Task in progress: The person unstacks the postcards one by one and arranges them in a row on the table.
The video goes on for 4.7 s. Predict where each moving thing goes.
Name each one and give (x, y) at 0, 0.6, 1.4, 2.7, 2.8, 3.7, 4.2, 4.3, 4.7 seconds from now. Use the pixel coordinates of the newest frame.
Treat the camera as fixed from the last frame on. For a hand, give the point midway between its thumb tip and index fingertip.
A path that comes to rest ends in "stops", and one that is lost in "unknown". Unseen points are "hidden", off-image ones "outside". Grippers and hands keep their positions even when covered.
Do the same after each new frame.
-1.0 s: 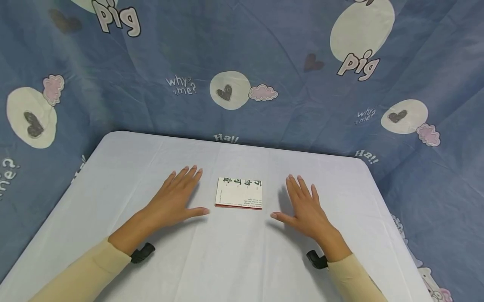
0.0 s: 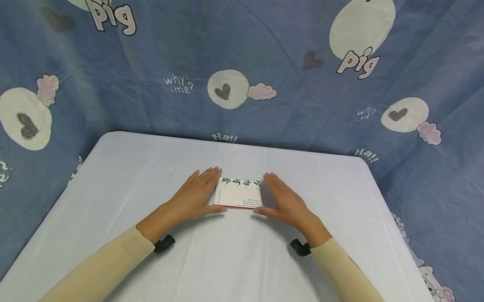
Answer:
white postcard with green characters: (238, 192) (238, 193) (239, 192) (250, 179) (252, 176) (276, 163) (284, 160) stops
left hand: (216, 189) (221, 190) (220, 191) (234, 177) (236, 175) (259, 161) (269, 158) stops
right hand: (253, 193) (246, 193) (243, 194) (259, 181) (260, 179) (281, 164) (289, 161) stops

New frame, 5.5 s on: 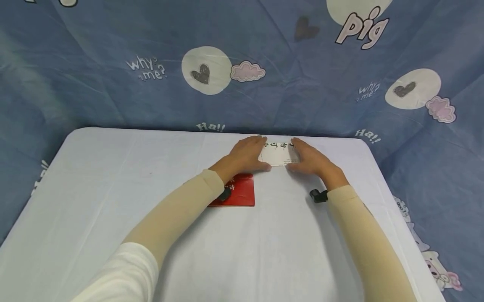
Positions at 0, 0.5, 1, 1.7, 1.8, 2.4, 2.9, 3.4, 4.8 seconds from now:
red postcard with two lines of white text: (231, 190) (231, 190) (231, 190) (231, 190) (231, 190) (229, 190) (230, 190) (230, 188) (229, 150)
left hand: (261, 152) (255, 144) (229, 159) (209, 189) (207, 191) (205, 192) (205, 191) (207, 188) (207, 150)
right hand: (282, 151) (268, 149) (252, 163) (233, 190) (233, 191) (235, 192) (236, 191) (236, 190) (234, 151)

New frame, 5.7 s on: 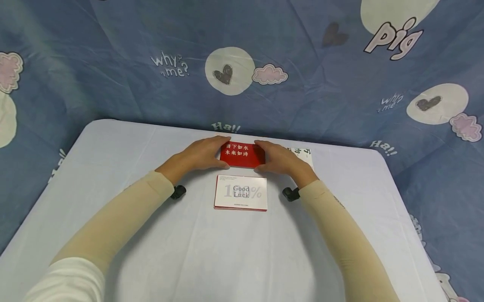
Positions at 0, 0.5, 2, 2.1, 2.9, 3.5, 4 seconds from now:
left hand: (222, 153) (222, 153) (232, 174) (232, 177) (224, 193) stops
right hand: (247, 157) (247, 156) (243, 174) (243, 177) (244, 195) stops

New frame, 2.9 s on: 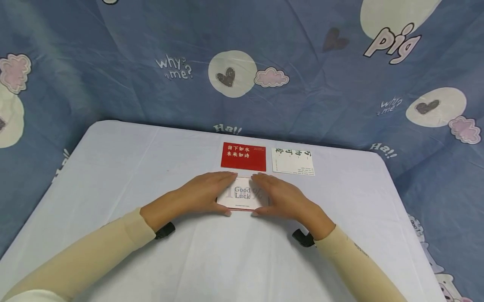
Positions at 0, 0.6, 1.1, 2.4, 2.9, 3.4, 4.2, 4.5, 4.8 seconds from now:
white Good Luck postcard: (242, 193) (242, 193) (242, 193) (241, 187) (237, 182) (231, 172) (218, 157) (214, 152) (210, 150)
left hand: (226, 194) (224, 193) (224, 193) (223, 188) (218, 181) (211, 173) (198, 156) (194, 151) (191, 148)
right hand: (246, 195) (248, 196) (248, 196) (248, 189) (244, 183) (238, 174) (226, 158) (222, 154) (218, 151)

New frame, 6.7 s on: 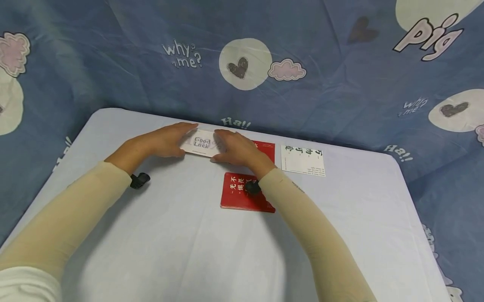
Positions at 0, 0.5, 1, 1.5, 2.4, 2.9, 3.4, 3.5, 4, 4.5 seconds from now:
left hand: (185, 140) (189, 142) (203, 140) unknown
right hand: (207, 147) (208, 147) (212, 149) (219, 156) (252, 182) (258, 195) stops

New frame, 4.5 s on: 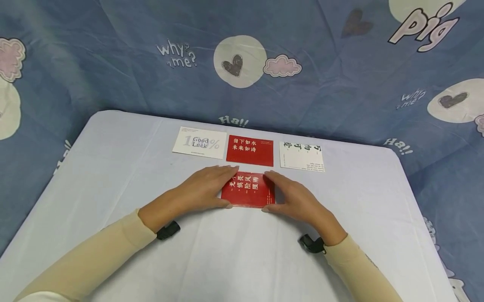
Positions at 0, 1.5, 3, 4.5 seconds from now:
red postcard with columns of white text: (247, 190) (263, 186) (302, 192) (308, 194)
left hand: (227, 187) (243, 184) (281, 191) (288, 194)
right hand: (257, 192) (275, 188) (312, 195) (315, 196)

